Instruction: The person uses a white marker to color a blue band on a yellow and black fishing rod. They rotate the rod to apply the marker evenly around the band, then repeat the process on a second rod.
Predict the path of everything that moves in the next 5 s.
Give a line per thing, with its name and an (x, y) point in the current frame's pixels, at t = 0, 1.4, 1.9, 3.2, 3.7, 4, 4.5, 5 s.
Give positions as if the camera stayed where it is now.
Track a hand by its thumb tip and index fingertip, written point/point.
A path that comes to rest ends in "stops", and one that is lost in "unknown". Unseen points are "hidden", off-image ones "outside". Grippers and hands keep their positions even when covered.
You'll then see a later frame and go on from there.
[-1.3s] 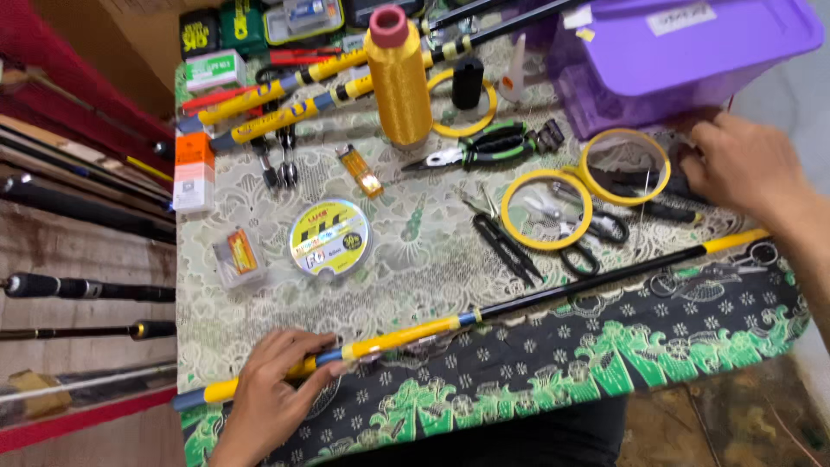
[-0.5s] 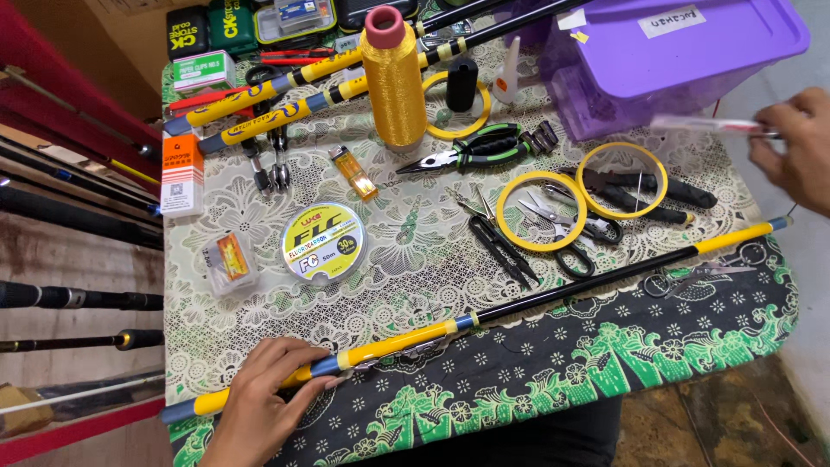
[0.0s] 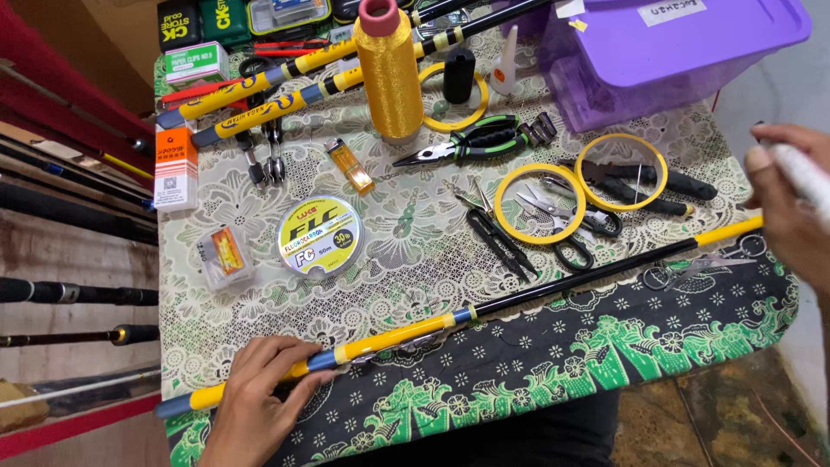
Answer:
white Snowman marker: (801, 175) (668, 228) (691, 205) (589, 189) (532, 150) (525, 150) (555, 181) (571, 206)
black marker cap: (761, 130) (706, 163) (743, 142) (599, 108) (553, 76) (546, 77) (557, 98) (533, 128)
yellow and black fishing rod: (490, 307) (513, 295) (513, 295) (507, 297) (502, 298) (499, 298) stops
thin metal needle: (638, 184) (638, 184) (664, 158) hidden (512, 128) (507, 130) (515, 147) (515, 154)
left hand: (329, 377)/(322, 347) (362, 350)/(351, 329) (361, 350)/(350, 330) (360, 350)/(349, 330) (361, 350)/(349, 330) (360, 349)/(348, 329) (359, 349)/(346, 328) (347, 344)/(342, 327)
right hand: (757, 153)/(762, 131) (631, 226)/(659, 206) (648, 199)/(687, 182) (564, 195)/(571, 171) (522, 146)/(527, 133) (515, 146)/(520, 134) (513, 164)/(534, 160) (538, 190)/(535, 145)

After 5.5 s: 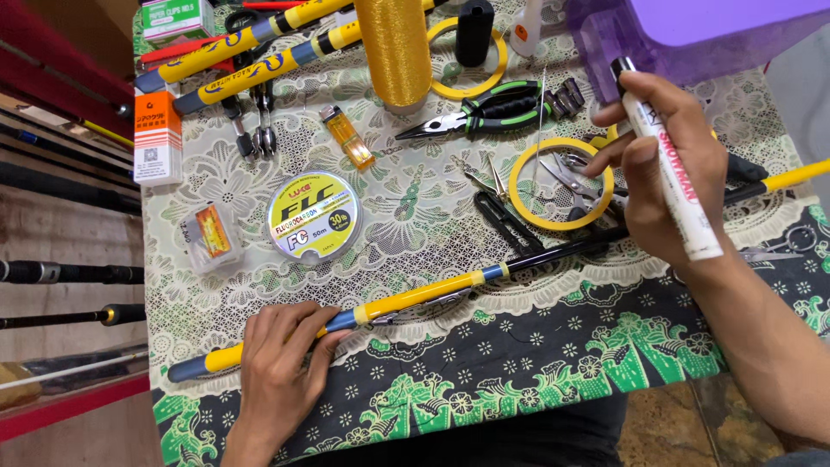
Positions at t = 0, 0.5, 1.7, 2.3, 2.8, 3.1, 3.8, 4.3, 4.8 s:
white Snowman marker: (670, 171) (682, 186) (562, 243) (539, 257) (545, 264) (556, 278) (562, 322) (606, 220) (578, 230)
black marker cap: (622, 69) (621, 87) (446, 250) (433, 262) (440, 275) (444, 287) (438, 319) (408, 233) (405, 230)
yellow and black fishing rod: (502, 270) (503, 272) (481, 279) stops
left hand: (344, 330)/(336, 310) (349, 339)/(338, 311) (452, 266)/(441, 236) (438, 267)/(439, 247) (438, 277)/(448, 263) (433, 294)/(449, 283) (432, 326)/(441, 333) (417, 249)/(411, 226) (403, 239)/(421, 222)
right hand: (637, 140)/(622, 83) (623, 138)/(620, 108) (493, 260)/(484, 235) (472, 273)/(457, 250) (478, 281)/(461, 267) (484, 302)/(473, 284) (499, 343)/(470, 332) (536, 215)/(520, 194) (508, 231)/(495, 209)

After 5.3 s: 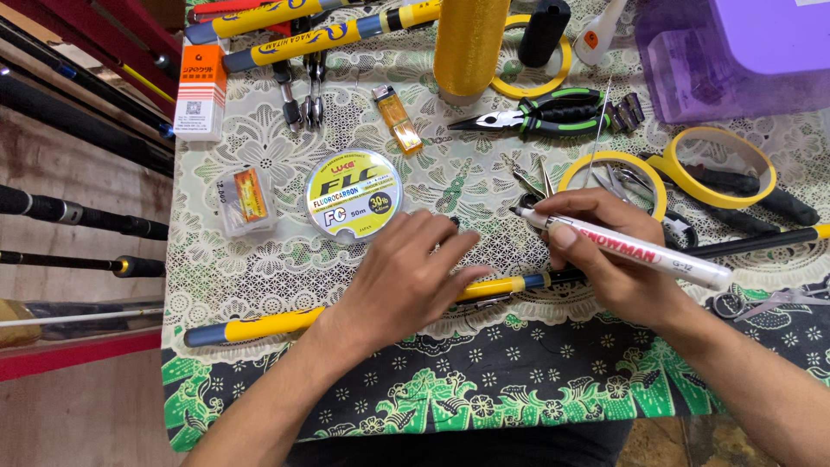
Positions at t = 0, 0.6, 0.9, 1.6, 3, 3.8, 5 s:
white Snowman marker: (622, 246) (625, 250) (636, 243) (650, 257) (643, 254) (632, 279) (626, 281)
yellow and black fishing rod: (542, 279) (541, 279) (543, 279) (546, 261) (546, 261) (541, 261) (539, 261)
left hand: (492, 272)/(472, 241) (503, 320)/(472, 287) (502, 310)/(473, 290) (503, 299)/(476, 281) (496, 303)/(478, 271) stops
right hand: (556, 231)/(541, 209) (545, 240)/(538, 206) (556, 230)/(547, 198) (559, 254)/(547, 229) (554, 261)/(547, 247) (545, 272)/(534, 256) (537, 268)/(530, 266)

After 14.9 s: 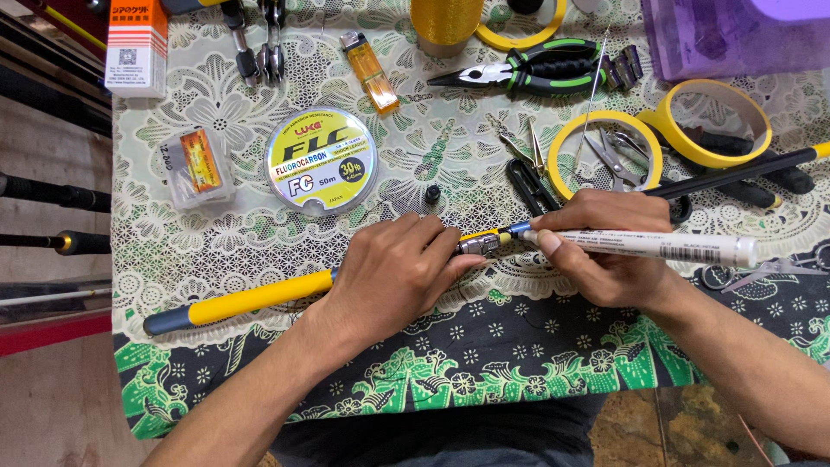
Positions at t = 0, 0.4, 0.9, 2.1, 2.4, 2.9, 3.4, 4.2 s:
left hand: (479, 261)/(451, 241) (480, 261)/(452, 239) (479, 257)/(455, 239) (474, 259)/(459, 237) (474, 258)/(458, 234) (475, 257)/(459, 231) stops

